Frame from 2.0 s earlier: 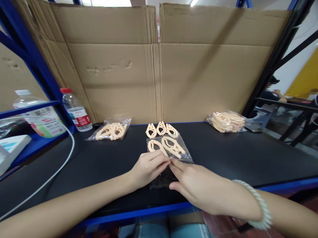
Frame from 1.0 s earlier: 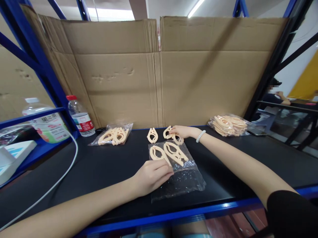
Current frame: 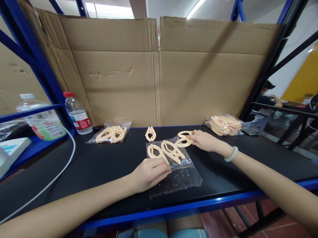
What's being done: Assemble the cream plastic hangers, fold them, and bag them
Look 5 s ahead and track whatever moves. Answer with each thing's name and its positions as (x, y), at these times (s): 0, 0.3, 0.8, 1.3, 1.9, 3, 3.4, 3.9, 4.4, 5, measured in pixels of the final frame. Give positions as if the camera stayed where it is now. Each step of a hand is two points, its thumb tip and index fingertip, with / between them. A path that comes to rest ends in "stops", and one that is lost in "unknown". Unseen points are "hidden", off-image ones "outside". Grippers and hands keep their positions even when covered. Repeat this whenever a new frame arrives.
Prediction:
folded cream plastic hanger: (184, 142) (187, 144) (196, 148) (206, 152) (205, 156) (193, 181) (177, 164) (170, 148) stops
folded cream plastic hanger: (186, 134) (186, 134) (186, 134) (186, 134) (186, 134) (186, 134) (186, 134) (186, 134) (189, 135) (189, 125)
clear plastic bag of folded hangers: (173, 168) (173, 168) (172, 167) (172, 167) (172, 167) (171, 167) (170, 167) (168, 164) (171, 164) (171, 163)
left hand: (169, 172)/(170, 173) (169, 171)/(171, 173) (169, 170)/(171, 172) (169, 169)/(171, 172) (168, 168)/(169, 170) (167, 165)/(169, 167) (168, 163)/(169, 165) (166, 163)/(168, 166) (166, 166)/(168, 168) (166, 163)/(168, 165)
right hand: (193, 142)/(186, 138) (195, 145)/(191, 144) (206, 150)/(200, 146) (220, 152)/(217, 148) (222, 157)/(215, 152) (233, 205)/(208, 191) (196, 194)/(184, 184) (176, 166)/(171, 161) (194, 135)/(188, 131) (195, 125)/(193, 125)

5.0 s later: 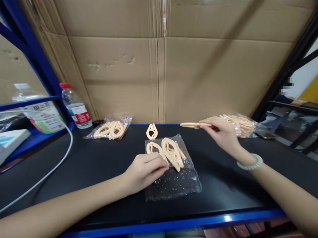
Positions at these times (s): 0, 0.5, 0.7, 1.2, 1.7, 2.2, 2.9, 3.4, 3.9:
folded cream plastic hanger: (195, 125) (185, 171) (179, 174) (171, 155) (171, 157) (171, 157) (171, 157) (171, 157) hidden
folded cream plastic hanger: (152, 132) (152, 132) (152, 132) (152, 132) (152, 132) (151, 133) (188, 137) (194, 211) (173, 184)
clear plastic bag of folded hangers: (172, 169) (169, 167) (170, 166) (168, 167) (171, 169) (168, 171) (168, 175) (166, 174) (164, 174)
left hand: (166, 168)/(168, 170) (167, 163)/(168, 165) (167, 163)/(169, 165) (168, 169)/(172, 168) (166, 171)/(170, 170) (162, 173)/(166, 172) (163, 174)/(167, 175) (165, 171)/(168, 173) (164, 168)/(166, 171)
right hand: (203, 125)/(200, 124) (209, 184)/(193, 188) (189, 188)/(176, 188) (177, 183)/(166, 171) (182, 165)/(185, 172) (156, 128)/(146, 128) (196, 136)/(190, 132) (217, 233)/(203, 207) (183, 204)/(178, 195)

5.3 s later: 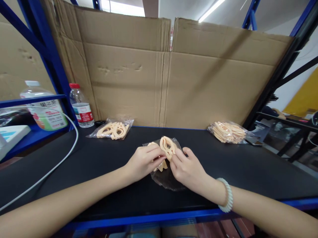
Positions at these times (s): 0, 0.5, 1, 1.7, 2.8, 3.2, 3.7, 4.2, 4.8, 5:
clear plastic bag of folded hangers: (167, 163) (168, 163) (168, 163) (165, 155) (164, 153) (164, 152) (163, 153) (163, 153) (165, 151) (165, 150)
left hand: (164, 156)/(166, 158) (166, 167)/(165, 170) (152, 159)/(160, 158) (153, 170)/(153, 175) (152, 158)/(154, 158) (150, 158)/(155, 155) (150, 156)/(142, 151) (150, 157)/(146, 153) (153, 155)/(149, 154) (154, 152)/(151, 152)
right hand: (172, 159)/(173, 163) (179, 147)/(171, 143) (190, 161)/(179, 155) (190, 165)/(189, 165) (178, 155)/(182, 160) (180, 154)/(173, 145) (178, 154)/(180, 143) (178, 156)/(180, 152) (179, 151)/(180, 151) (177, 147)/(179, 147)

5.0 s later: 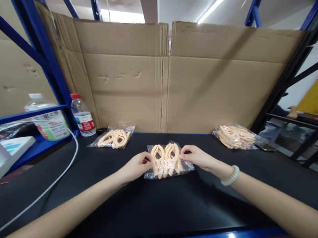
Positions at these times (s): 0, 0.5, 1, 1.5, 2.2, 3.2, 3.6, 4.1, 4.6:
clear plastic bag of folded hangers: (167, 161) (163, 158) (156, 153) (157, 153) (133, 138) (117, 136) stops
left hand: (155, 164)/(152, 163) (154, 160)/(150, 159) (145, 155)/(142, 152) (146, 154)/(142, 151) (121, 130)/(123, 132) (103, 127)/(100, 126) (99, 130)/(100, 130) (115, 139)/(110, 137) (121, 133)/(111, 127)
right hand: (180, 158)/(182, 157) (173, 155)/(176, 152) (162, 147)/(167, 146) (162, 143)/(161, 147) (138, 127)/(138, 129) (129, 125)/(131, 126) (128, 140)/(129, 140) (157, 159)/(151, 159) (180, 150)/(177, 152)

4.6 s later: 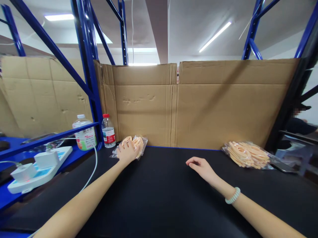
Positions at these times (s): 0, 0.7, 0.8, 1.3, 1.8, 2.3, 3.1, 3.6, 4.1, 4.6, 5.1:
clear plastic bag: (247, 153) (245, 150) (243, 149) (245, 150) (246, 150) (239, 149) (176, 158) (176, 158) (179, 159) (182, 173) (180, 174)
bunch of cream hanger parts: hidden hidden hidden hidden hidden hidden (176, 160) (175, 162) (178, 161) (178, 173) (177, 174)
left hand: (138, 146)/(130, 140) (189, 161)/(191, 155) (205, 160)/(205, 153) (242, 146)/(240, 147) (239, 143)/(239, 146) (232, 141)/(233, 143) (176, 176)/(175, 158) (172, 179)/(171, 158) (181, 171)/(175, 152) (178, 188)/(190, 173) (164, 166)/(161, 172)
right hand: (190, 165)/(187, 166) (238, 141)/(235, 140) (252, 142)/(253, 143) (265, 149)/(271, 150) (264, 151)/(269, 153) (246, 142)/(248, 145) (187, 166)/(193, 168) (187, 169)/(190, 152) (184, 165)/(183, 156) (202, 152)/(197, 154) (196, 164)/(199, 175)

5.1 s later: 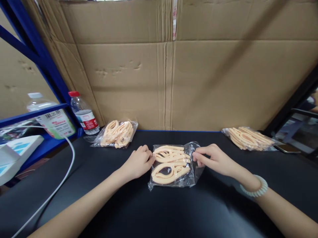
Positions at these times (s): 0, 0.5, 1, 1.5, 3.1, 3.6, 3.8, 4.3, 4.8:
clear plastic bag: (174, 165) (181, 162) (191, 146) (147, 125) (118, 133) stops
bunch of cream hanger parts: (170, 164) (177, 161) (186, 147) (178, 157) (179, 158) (179, 158) (179, 158) (175, 155) (174, 136)
left hand: (155, 156)/(151, 163) (165, 146)/(162, 154) (178, 117)/(176, 122) (142, 96)/(142, 102) (128, 134)/(127, 125) (127, 135)/(128, 125) (122, 127)/(125, 118) (171, 175)/(179, 153) (172, 144)/(171, 130)
right hand: (194, 155)/(198, 167) (200, 150)/(197, 154) (197, 142)/(192, 142) (191, 151)/(188, 144) unknown

